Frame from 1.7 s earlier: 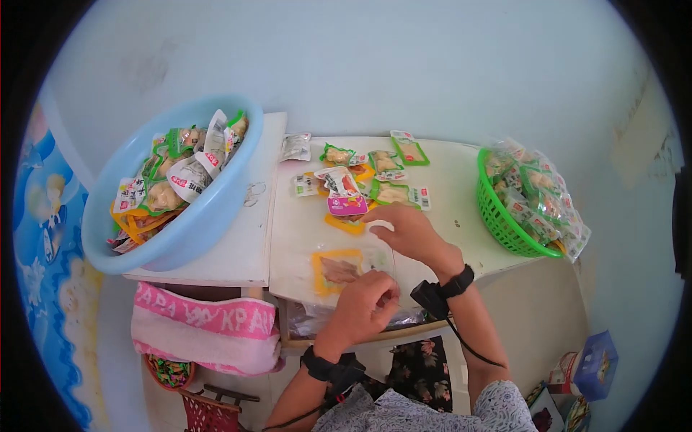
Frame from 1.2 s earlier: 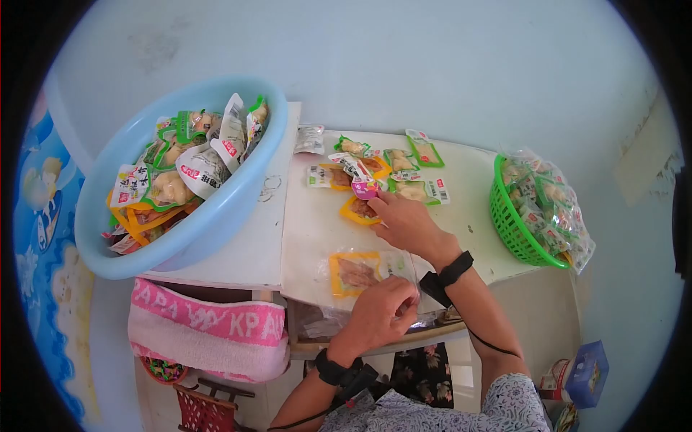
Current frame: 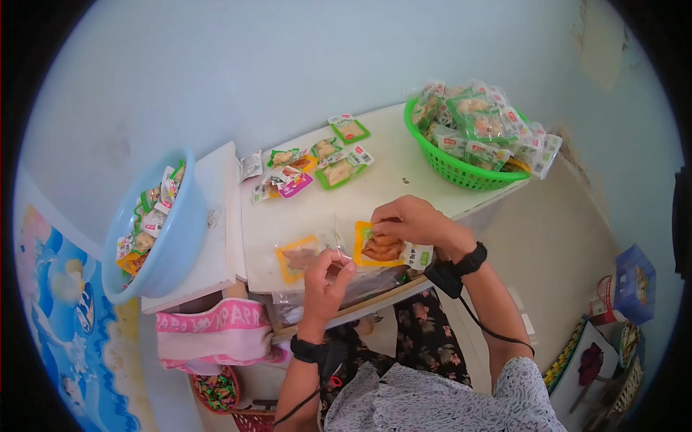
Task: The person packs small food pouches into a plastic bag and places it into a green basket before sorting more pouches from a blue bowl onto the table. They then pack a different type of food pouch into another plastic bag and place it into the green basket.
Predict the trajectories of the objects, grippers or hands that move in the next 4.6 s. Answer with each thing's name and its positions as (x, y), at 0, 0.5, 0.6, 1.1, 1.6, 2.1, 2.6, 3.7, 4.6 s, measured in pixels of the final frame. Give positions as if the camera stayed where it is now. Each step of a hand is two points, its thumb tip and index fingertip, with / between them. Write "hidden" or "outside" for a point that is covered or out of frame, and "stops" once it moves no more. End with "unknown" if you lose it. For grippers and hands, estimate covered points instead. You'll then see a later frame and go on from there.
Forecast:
clear zip plastic bag: (309, 259) (312, 255) (313, 252) (303, 250) (332, 269) (335, 271) (326, 236) (315, 246) (329, 236)
yellow food pouch: (391, 246) (385, 253) (385, 250) (376, 249) (334, 285) (340, 284) (332, 253) (316, 263) (323, 265)
left hand: (352, 266)/(347, 265) (358, 261)/(355, 258) (359, 261)/(355, 257) (354, 254)/(352, 251) (401, 262)/(397, 247) (324, 260)/(314, 252) (296, 209)/(293, 206) (305, 267)/(286, 238) (277, 204)/(263, 187)
right hand: (379, 230)/(379, 227) (381, 232)/(383, 216) (397, 233)/(411, 213) (398, 241)/(395, 238) (388, 261)/(383, 257) (367, 262)/(386, 270) (362, 228)/(376, 228) (358, 263)/(365, 258) (383, 222)/(384, 236)

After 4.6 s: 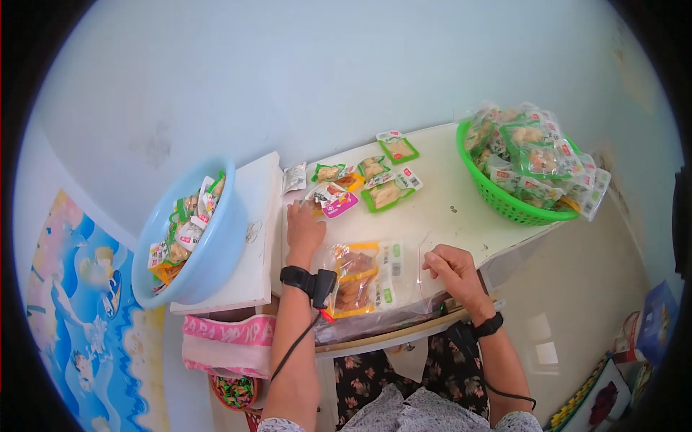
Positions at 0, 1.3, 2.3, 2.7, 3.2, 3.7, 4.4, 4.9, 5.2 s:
clear zip plastic bag: (373, 276) (419, 292) (419, 292) (400, 290) (384, 279) (392, 271) (402, 258) (403, 261) (398, 266)
yellow food pouch: (359, 296) (359, 296) (359, 296) (360, 301) (361, 291) (369, 280) stops
yellow food pouch: (313, 205) (376, 238) (474, 279) (427, 272) (385, 252) (391, 248) stops
yellow food pouch: (349, 181) (349, 181) (349, 181) (349, 181) (349, 181) (349, 181) (347, 172) (345, 175) (332, 161)
left hand: (319, 221)/(306, 202) (332, 246)/(334, 243) (417, 282)/(405, 271) (423, 285)/(422, 283) (433, 290)/(432, 283) (351, 227)/(346, 216) (357, 183)/(342, 178) (343, 185)/(336, 182) (324, 169)/(327, 170)
right hand: (429, 257)/(428, 270) (437, 271)/(437, 271) (501, 279)/(503, 280) (449, 266)/(450, 267) (408, 255)/(403, 246) (450, 256)/(448, 252) (469, 232)/(464, 229) stops

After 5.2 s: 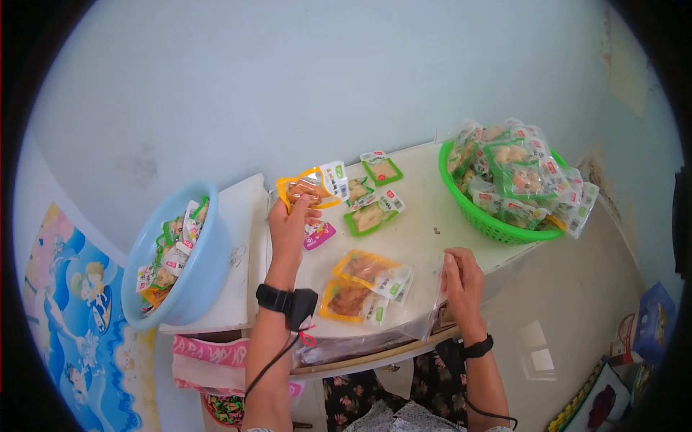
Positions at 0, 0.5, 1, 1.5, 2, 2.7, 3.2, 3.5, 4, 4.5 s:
clear zip plastic bag: (378, 292) (377, 286) (377, 286) (392, 299) (361, 305) (356, 299) (356, 299) (357, 300) (364, 303) (371, 300)
yellow food pouch: (313, 187) (418, 316) (485, 315) (449, 313) (365, 299) (342, 303) (342, 306) (342, 306) (353, 308) (356, 306)
yellow food pouch: hidden hidden hidden hidden hidden (141, 300) (156, 286) (148, 272) (165, 261) (451, 288)
yellow food pouch: hidden hidden hidden hidden hidden (134, 298) (151, 284) (142, 269) (128, 273) (395, 280)
left hand: (305, 195)/(308, 195) (397, 328)/(407, 315) (429, 329)/(417, 309) (416, 326)/(417, 324) (421, 339)/(420, 331) (145, 314)/(137, 302) (149, 295)/(148, 277) (130, 280)/(128, 276) (98, 298)/(101, 286) (375, 277)/(378, 272)
right hand: (449, 258)/(446, 255) (461, 313)/(453, 300) (509, 318)/(506, 313) (472, 310)/(468, 305) (389, 303)/(389, 289) (392, 295)/(391, 289) (395, 291)/(393, 288) (397, 288)/(394, 286) (427, 287)/(423, 283) (459, 297)/(448, 285)

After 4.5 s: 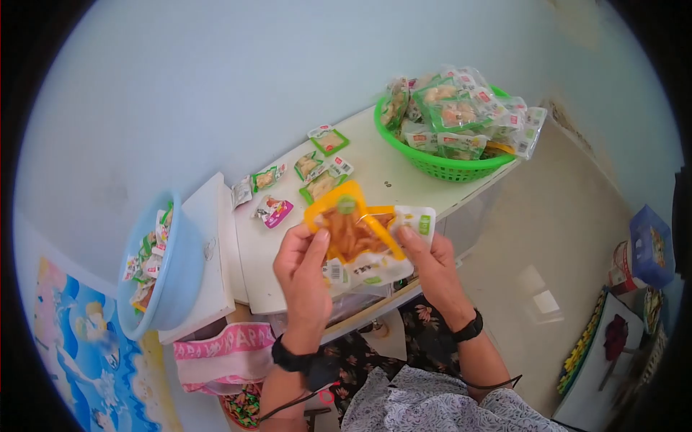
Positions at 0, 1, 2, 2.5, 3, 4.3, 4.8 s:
clear zip plastic bag: (326, 256) (336, 246) (320, 258) (326, 254) (349, 254) (340, 254) (340, 254)
yellow food pouch: (398, 229) (428, 258) (318, 241) (313, 238) (327, 235) stops
yellow food pouch: (349, 235) (356, 176) (356, 176) (356, 176) (358, 177) (404, 296) (443, 268)
left hand: (315, 229)/(317, 224) (382, 275)/(371, 257) (361, 282)/(356, 276) (366, 284)/(362, 278) (338, 190)/(334, 168) (383, 316)/(381, 288) (382, 289)/(369, 276)
right hand: (405, 235)/(394, 226) (449, 259)/(440, 257) (357, 249)/(360, 247) (355, 253)/(362, 248) (402, 265)/(402, 265) (410, 296)/(406, 287) (460, 265)/(455, 261)

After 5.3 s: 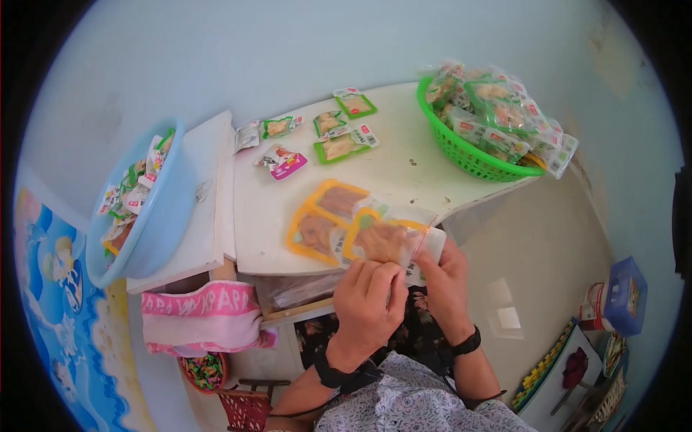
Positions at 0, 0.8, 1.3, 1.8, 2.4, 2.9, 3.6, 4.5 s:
clear zip plastic bag: (362, 229) (352, 229) (360, 232) (315, 201) (318, 201) (320, 192) (321, 196) (330, 190)
yellow food pouch: (394, 242) (329, 237) (335, 240) hidden hidden hidden hidden hidden
left hand: (398, 273)/(397, 271) (328, 251)/(297, 223) (332, 254)/(302, 223) (336, 261)/(287, 227) (337, 243)/(296, 209) (327, 237)/(303, 209) (331, 248)/(314, 212) (305, 189)/(306, 174)
right hand: (413, 245)/(408, 237) (352, 253)/(358, 242) (398, 260)/(429, 218) (351, 158)/(310, 99) (329, 153)/(270, 132) (364, 200)/(380, 122) (358, 232)/(358, 207) (349, 182)/(343, 177)

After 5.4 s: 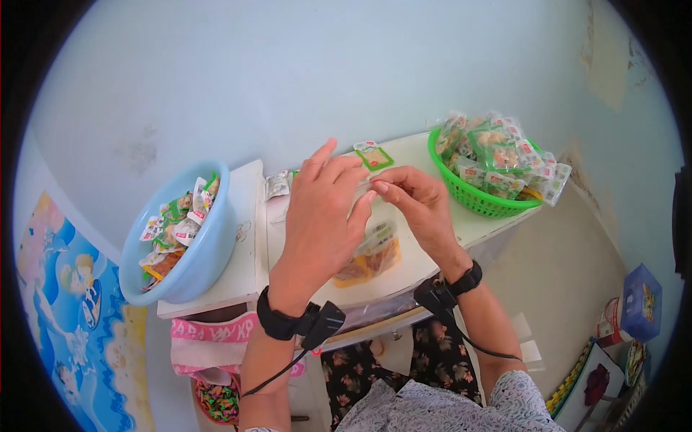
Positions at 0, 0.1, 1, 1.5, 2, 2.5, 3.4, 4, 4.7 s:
clear zip plastic bag: (370, 240) (373, 239) (347, 234) (349, 237) (350, 244) (350, 242) (353, 260) (355, 266) (483, 110)
left hand: (366, 195)/(365, 177) (369, 194)/(366, 182) (280, 223)/(274, 220) (327, 247)/(331, 237) (325, 245)/(334, 243) (315, 248)/(290, 220) (346, 276)/(336, 254) (354, 288)/(344, 266) (356, 288)/(343, 255)
right hand: (380, 184)/(375, 183) (383, 186)/(378, 183) (395, 186)/(390, 183) (390, 196)/(384, 190) (381, 221)/(380, 232) (387, 211)/(404, 226) (363, 254)/(360, 231) (379, 261)/(390, 255) (512, 102)/(506, 112)

